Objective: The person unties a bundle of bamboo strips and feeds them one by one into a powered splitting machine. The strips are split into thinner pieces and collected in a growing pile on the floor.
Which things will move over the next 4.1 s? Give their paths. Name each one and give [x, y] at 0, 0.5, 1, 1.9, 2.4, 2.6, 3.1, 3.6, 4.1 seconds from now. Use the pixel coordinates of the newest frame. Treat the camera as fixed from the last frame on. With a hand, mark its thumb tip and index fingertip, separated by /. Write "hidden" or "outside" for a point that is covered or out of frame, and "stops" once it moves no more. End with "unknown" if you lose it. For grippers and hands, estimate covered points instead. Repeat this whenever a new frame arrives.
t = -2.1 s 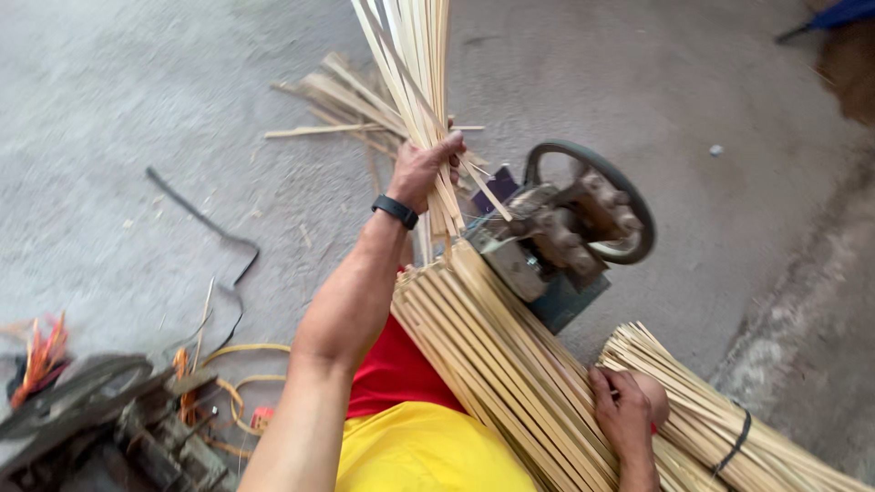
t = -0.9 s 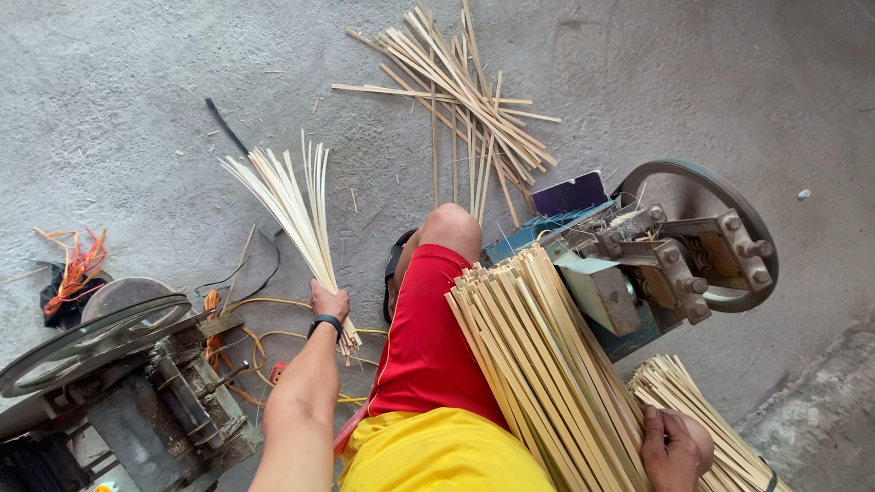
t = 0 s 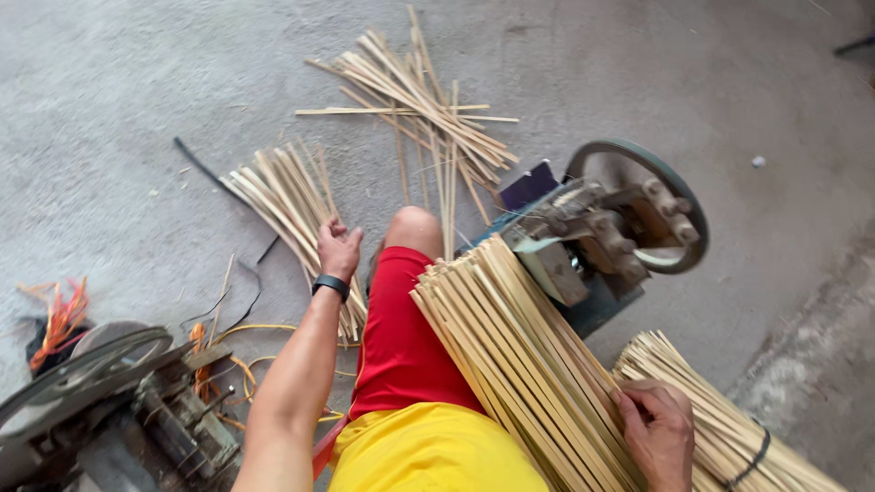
bunch of split bamboo strips: hidden hidden hidden hidden hidden hidden hidden [462, 81] [515, 109]
bamboo strip: hidden [694, 403] [660, 375] [472, 84] [496, 108] [502, 107] [517, 101] hidden hidden
bamboo strip: hidden hidden hidden hidden [687, 405] [641, 354] [496, 89] hidden hidden
bamboo strip: hidden hidden hidden hidden hidden hidden hidden [645, 409] [610, 304]
left hand: [365, 220]/[334, 204] [462, 169]/[460, 153] [530, 177]/[525, 159] [509, 132]/[518, 127] [501, 138]/[504, 138] [527, 157]/[523, 152] [529, 143]/[534, 148] [476, 115]/[490, 119] [535, 153]/[528, 155]
right hand: [622, 394]/[627, 392] [729, 452]/[734, 447] [706, 431]/[706, 424] [622, 397]/[620, 393] [717, 447]/[718, 444] [678, 402]/[678, 399] [608, 385]/[610, 378] [665, 430]/[666, 428] [647, 373]/[654, 365]

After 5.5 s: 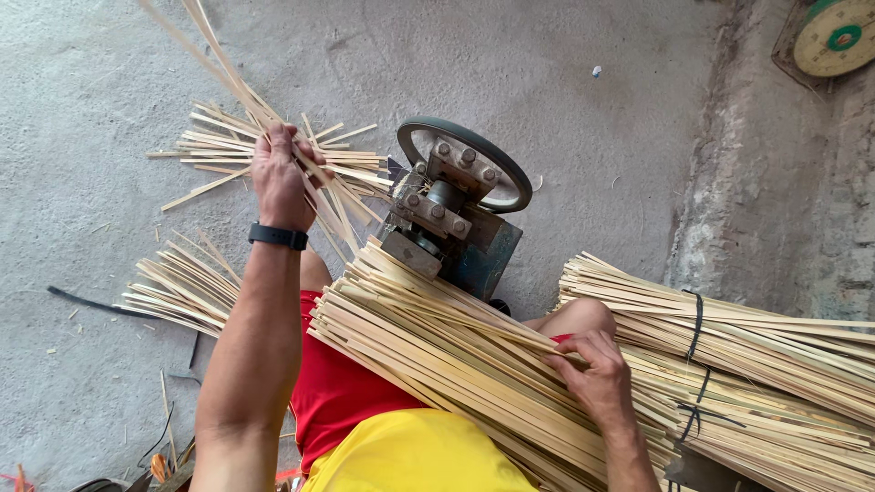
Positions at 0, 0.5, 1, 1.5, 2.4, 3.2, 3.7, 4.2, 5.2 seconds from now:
bunch of split bamboo strips: [262, 120] [284, 125] [302, 123] [326, 121] [314, 122] [273, 121] [318, 119] [273, 114] [301, 110]
bamboo strip: [526, 340] [604, 317] [598, 311] [323, 142] hidden hidden hidden hidden hidden
bamboo strip: hidden hidden hidden hidden hidden [593, 308] [337, 150] hidden hidden
bamboo strip: hidden hidden hidden hidden hidden hidden hidden [615, 314] [245, 86]
left hand: [273, 126]/[293, 130] [309, 150]/[318, 161] [343, 153]/[339, 155] [353, 147]/[362, 157] [350, 148]/[354, 157] [300, 135]/[308, 144] [353, 146]/[354, 152] [307, 132]/[315, 142] [331, 137]/[334, 145]
right hand: [552, 358]/[559, 351] [621, 338]/[630, 324] [595, 318]/[605, 308] [532, 320]/[534, 314] [526, 314]/[527, 302] [589, 304]/[591, 298] [515, 316]/[517, 304] [624, 320]/[627, 314] [518, 339]/[521, 321]

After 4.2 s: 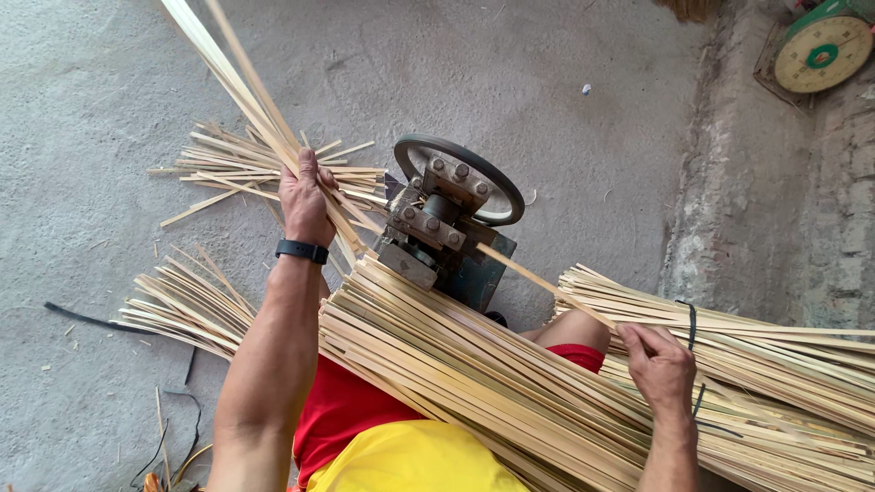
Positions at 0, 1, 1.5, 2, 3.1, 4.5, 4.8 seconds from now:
bunch of split bamboo strips: [273, 133] [301, 129] [257, 133] [299, 138] [268, 134] [310, 140] [296, 140]
bamboo strip: [608, 324] [247, 106] hidden hidden hidden hidden hidden
bamboo strip: hidden hidden [531, 338] [595, 326] hidden hidden hidden
bamboo strip: hidden hidden hidden hidden [566, 349] [234, 105] [213, 100]
left hand: [306, 149]/[314, 159] [329, 154]/[332, 162] [295, 156]/[298, 162] [341, 168]/[340, 171] [301, 150]/[309, 159] [339, 163]/[337, 161] [322, 157]/[325, 161]
right hand: [618, 330]/[621, 324] [514, 350]/[516, 332] [573, 362]/[570, 355] [592, 332]/[596, 321] [583, 351]/[586, 351] [530, 355]/[535, 345] [587, 357]/[588, 350]

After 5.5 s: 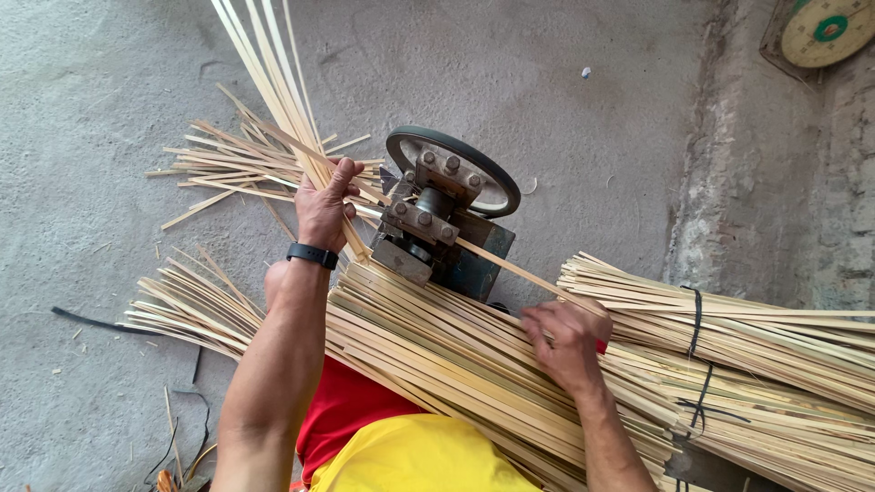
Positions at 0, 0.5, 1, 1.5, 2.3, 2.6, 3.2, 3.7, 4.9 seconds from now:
bunch of split bamboo strips: [302, 137] [296, 138] [255, 137] [296, 133] [257, 133] [255, 137] [309, 138] [301, 135] [295, 136]
bamboo strip: [458, 242] [213, 106] hidden hidden hidden hidden hidden hidden hidden
bamboo strip: hidden hidden [559, 334] [527, 275] [168, 99] hidden hidden hidden hidden
bamboo strip: hidden hidden hidden hidden hidden [577, 334] [499, 260] [242, 109] hidden
left hand: [347, 163]/[340, 162] [327, 157]/[329, 161] [289, 151]/[294, 160] [346, 166]/[334, 163] [288, 147]/[294, 156] [297, 156]/[296, 163] [349, 167]/[343, 164] [337, 161]/[339, 161] [345, 172]/[331, 164]
right hand: [525, 318]/[525, 309] [513, 351]/[517, 345] [584, 349]/[579, 343] [557, 313]/[561, 294] [550, 343]/[552, 339] [613, 344]/[617, 341] [541, 315]/[548, 303] [520, 338]/[522, 327] [575, 308]/[578, 298]

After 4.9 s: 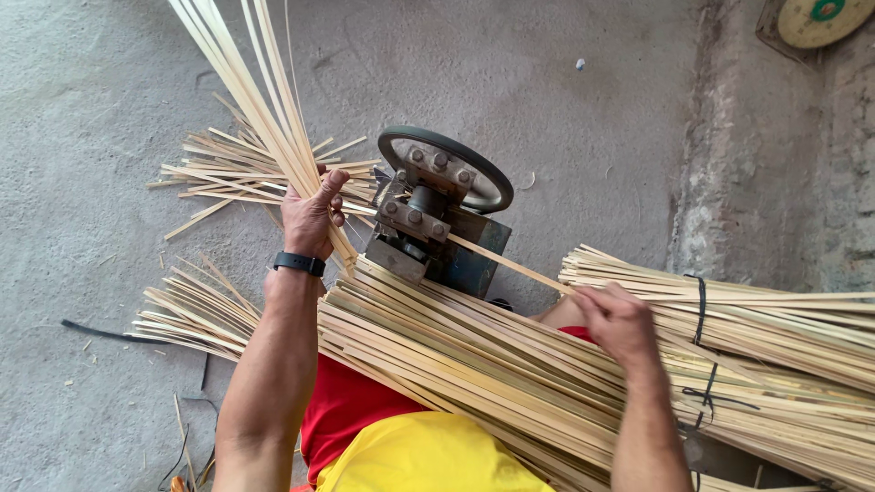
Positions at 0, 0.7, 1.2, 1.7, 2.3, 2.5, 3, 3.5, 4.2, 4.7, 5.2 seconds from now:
bunch of split bamboo strips: [287, 141] [292, 138] [262, 139] [283, 144] [290, 136] [271, 137] [283, 140] [264, 137] [292, 141] [249, 138] [287, 143]
bamboo strip: [554, 284] [222, 109] [174, 106] hidden hidden hidden hidden hidden hidden hidden hidden
bamboo strip: hidden hidden [564, 319] [560, 287] [203, 103] [174, 103] hidden hidden hidden hidden hidden
bamboo strip: hidden hidden hidden hidden [560, 317] [602, 307] [453, 238] [175, 106] hidden hidden hidden
bamboo strip: hidden hidden hidden hidden hidden hidden hidden [572, 321] [379, 200] [168, 103] hidden
bamboo strip: hidden hidden hidden hidden hidden hidden hidden hidden hidden [602, 321] [478, 249]
left hand: [338, 174]/[324, 167] [324, 162]/[327, 167] [289, 152]/[296, 158] [327, 169]/[322, 168] [322, 161]/[325, 165] [301, 157]/[305, 161] [322, 162]/[316, 160] [297, 154]/[298, 159] [331, 165]/[326, 167] [280, 154]/[283, 160] [329, 171]/[321, 167]
right hand: [575, 300]/[577, 290] [522, 335]/[525, 328] [591, 334]/[594, 330] [576, 307]/[580, 295] [570, 326]/[571, 318] [618, 320]/[618, 310] [513, 311]/[515, 302] [581, 321]/[587, 324] [504, 319]/[506, 309] [581, 311]/[578, 309] [500, 294]/[502, 279]

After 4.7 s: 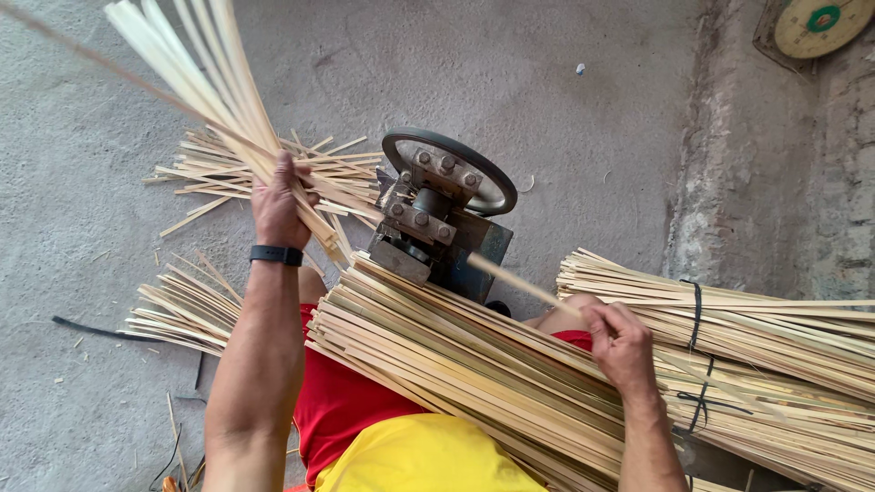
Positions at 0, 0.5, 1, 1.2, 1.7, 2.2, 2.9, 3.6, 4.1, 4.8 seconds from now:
bunch of split bamboo strips: [252, 137] [291, 142] [286, 137] [253, 136] [271, 145] [299, 139] [264, 137] [293, 136] [231, 138] [276, 140]
bamboo strip: [602, 325] [480, 252] [207, 104] hidden hidden hidden hidden hidden hidden hidden
bamboo strip: hidden hidden hidden [534, 331] [598, 320] [526, 275] [180, 100] hidden hidden hidden
bamboo strip: hidden hidden hidden hidden [585, 320] [559, 311] [608, 315] [259, 130] hidden hidden
bamboo strip: hidden hidden hidden hidden hidden hidden hidden hidden [534, 331] [602, 312]
left hand: [283, 154]/[286, 159] [333, 171]/[324, 168] [322, 160]/[322, 162] [289, 153]/[293, 158] [313, 173]/[308, 172] [341, 170]/[339, 169] [292, 152]/[296, 157] [330, 161]/[326, 162] [272, 151]/[275, 159] [330, 174]/[315, 164]
right hand: [581, 315]/[578, 314] [501, 297]/[504, 282] [536, 336]/[534, 328] [566, 346]/[563, 339] [614, 329]/[617, 324] [563, 312]/[575, 294] [603, 318]/[603, 308] [529, 331]/[531, 326] [563, 349]/[563, 336] [616, 321]/[614, 317]

